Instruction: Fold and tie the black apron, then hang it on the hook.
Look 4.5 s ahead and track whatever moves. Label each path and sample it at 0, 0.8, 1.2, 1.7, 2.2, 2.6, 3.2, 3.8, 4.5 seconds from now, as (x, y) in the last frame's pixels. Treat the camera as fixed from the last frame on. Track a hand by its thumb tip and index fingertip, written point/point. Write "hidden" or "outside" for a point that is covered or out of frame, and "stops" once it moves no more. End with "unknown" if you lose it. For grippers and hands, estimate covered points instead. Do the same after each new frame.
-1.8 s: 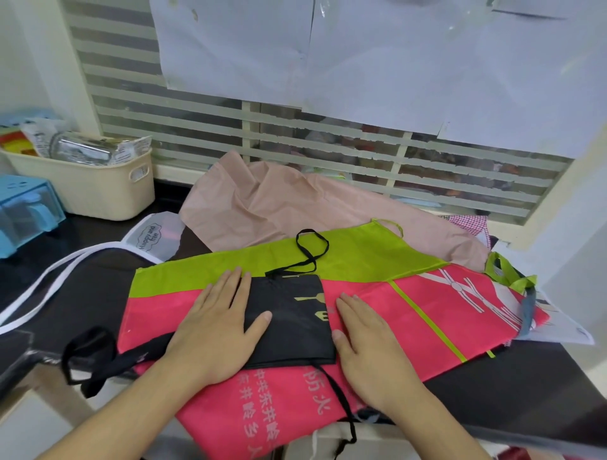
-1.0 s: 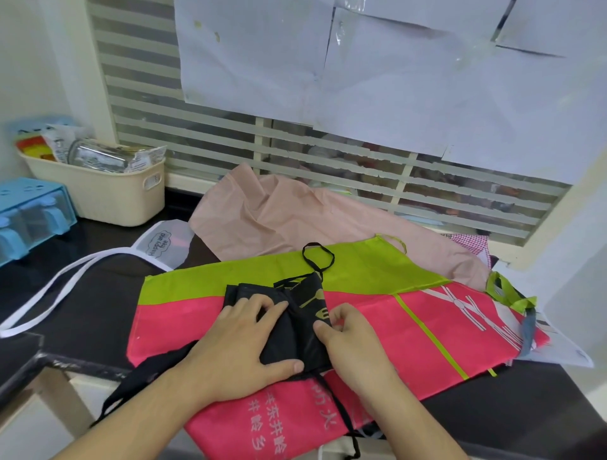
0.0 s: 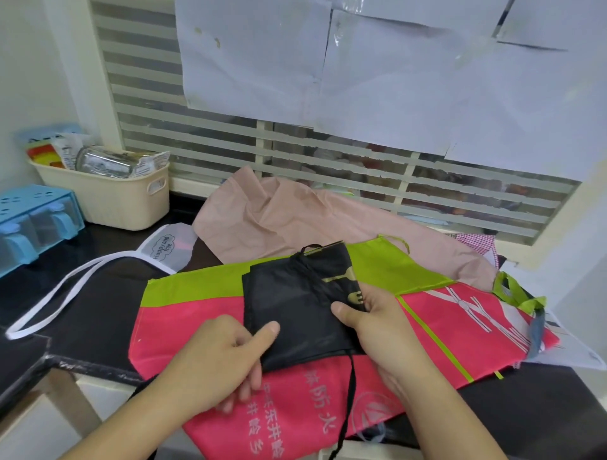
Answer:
black apron: (299, 308) (334, 307) (344, 314) (343, 314) (363, 320) (344, 319) (330, 297) (349, 412) (321, 336)
left hand: (279, 322)/(253, 383) (295, 296)/(275, 286) (323, 331)/(314, 284) (306, 310)/(312, 306) (274, 365)/(252, 351) (339, 346)/(331, 307) (331, 333)/(334, 330) (331, 408)/(330, 415) (343, 320)/(344, 334)
right hand: (332, 308)/(322, 292) (376, 302)/(397, 263) (377, 333)/(375, 291) (374, 322)/(382, 294) (398, 315)/(408, 320) (371, 315)/(376, 316) (382, 328)/(373, 359) (347, 323)/(376, 349) (347, 345)/(353, 374)

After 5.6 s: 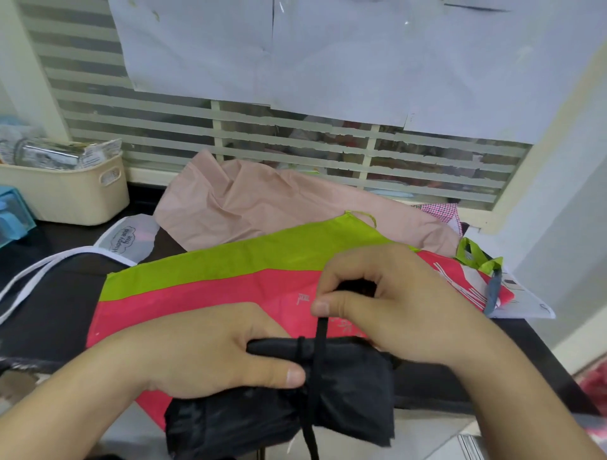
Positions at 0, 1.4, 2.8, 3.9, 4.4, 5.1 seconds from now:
black apron: (289, 398) (270, 300) (299, 325) (313, 319) (309, 318) (304, 314)
left hand: (302, 374)/(267, 387) (270, 273)/(277, 296) (302, 294)/(310, 276) (297, 282)/(318, 282) (301, 274)/(311, 277) (305, 272)/(314, 270)
right hand: (313, 303)/(326, 313) (298, 302)/(298, 314) (296, 281)/(295, 285) (306, 275)/(306, 268) (317, 274)/(311, 249) (300, 283)/(305, 281)

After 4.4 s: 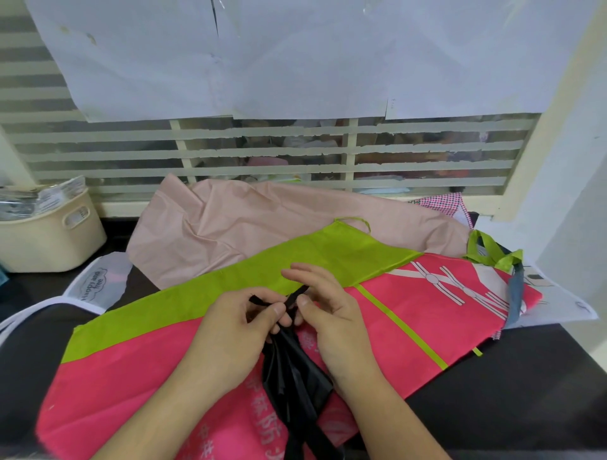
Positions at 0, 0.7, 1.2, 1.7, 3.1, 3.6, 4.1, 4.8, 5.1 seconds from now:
black apron: (290, 360) (281, 360) (275, 363) (271, 360) (254, 345) (254, 374) (260, 379) (268, 372) (263, 372)
left hand: (278, 307)/(289, 310) (279, 307)/(286, 305) (283, 310)/(290, 304) (270, 305)/(273, 307) (214, 303)/(213, 308) (266, 313)/(265, 306) (274, 328)/(272, 318) (247, 320)/(254, 331) (253, 344)/(260, 323)
right hand: (297, 304)/(284, 276) (276, 319)/(281, 317) (285, 310)/(277, 308) (279, 316)/(288, 316) (332, 292)/(335, 292) (294, 302)/(289, 295) (298, 294)/(280, 295) (299, 303)/(284, 305) (296, 306)/(281, 308)

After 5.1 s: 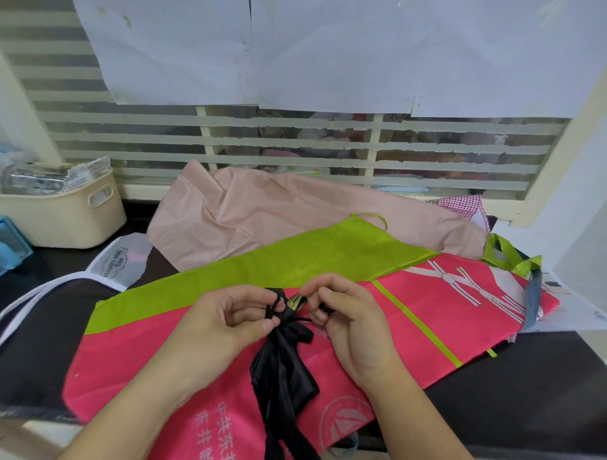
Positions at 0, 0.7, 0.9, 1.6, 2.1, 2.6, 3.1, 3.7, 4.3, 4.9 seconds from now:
black apron: (282, 356) (281, 357) (282, 354) (282, 358) (297, 368) (292, 358) (280, 362) (275, 363) (282, 369) (281, 356)
left hand: (272, 329)/(280, 308) (255, 316)/(268, 307) (254, 312)/(259, 301) (288, 317)/(297, 318) (325, 324)/(326, 323) (293, 298)/(304, 323) (296, 297)/(293, 324) (286, 307)/(284, 294) (285, 319)/(289, 298) (282, 311)/(279, 295)
right hand: (317, 295)/(301, 295) (320, 310)/(300, 297) (320, 307)/(301, 297) (314, 307)/(302, 288) (317, 305)/(324, 277) (315, 300)/(314, 274) (297, 313)/(298, 308) (288, 319)/(287, 304) (292, 314)/(284, 304) (294, 314)/(289, 313)

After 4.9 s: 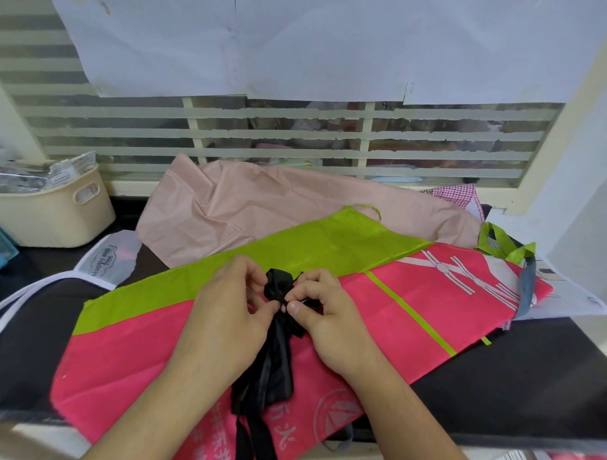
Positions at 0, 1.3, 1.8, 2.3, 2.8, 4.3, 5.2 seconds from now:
black apron: (273, 351) (263, 342) (260, 341) (249, 285) (216, 256) (253, 86) outside
left hand: (274, 305)/(269, 289) (246, 304)/(244, 316) (269, 298)/(260, 318) (223, 287)/(224, 266) (152, 271)/(172, 262) unknown
right hand: (286, 307)/(281, 307) (302, 299)/(304, 304) (293, 290)/(279, 292) (289, 297)/(280, 283) (296, 394)/(311, 431) unknown

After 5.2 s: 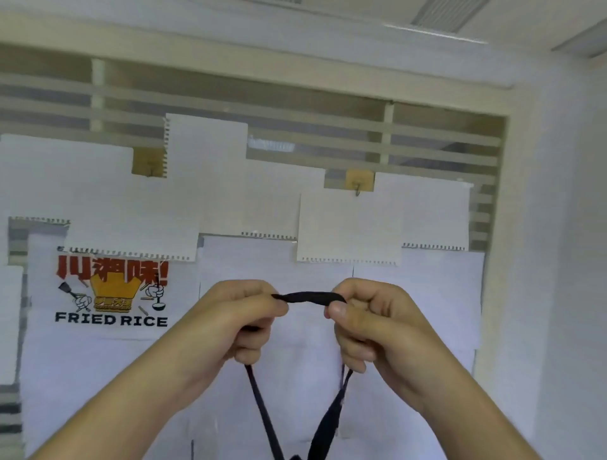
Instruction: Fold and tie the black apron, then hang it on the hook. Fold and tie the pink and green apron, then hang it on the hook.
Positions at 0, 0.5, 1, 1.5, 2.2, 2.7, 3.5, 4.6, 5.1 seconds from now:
black apron: (313, 446) (352, 325) (340, 367) stops
left hand: (286, 313)/(253, 318) (346, 182)/(346, 190) (353, 227)/(349, 237) outside outside outside outside (91, 381)/(120, 379) (75, 438)/(90, 441)
right hand: (329, 316)/(332, 328) (389, 187)/(386, 194) (362, 225)/(381, 248) outside outside outside outside (447, 423)/(424, 406) outside

